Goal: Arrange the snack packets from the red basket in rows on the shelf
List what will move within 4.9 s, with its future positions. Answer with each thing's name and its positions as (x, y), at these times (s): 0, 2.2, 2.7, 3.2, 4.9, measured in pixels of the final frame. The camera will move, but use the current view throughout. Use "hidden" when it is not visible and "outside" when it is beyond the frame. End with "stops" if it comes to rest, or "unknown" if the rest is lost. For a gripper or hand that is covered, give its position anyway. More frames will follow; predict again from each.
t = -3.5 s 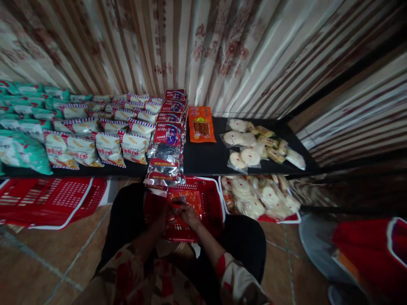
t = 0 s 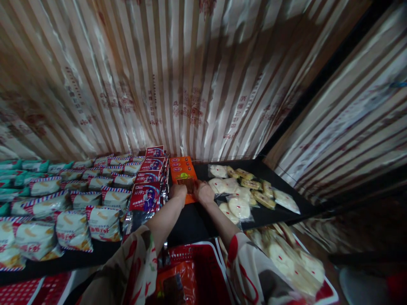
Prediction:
orange snack packet: (174, 286) hidden (176, 293) (173, 296) (193, 201)

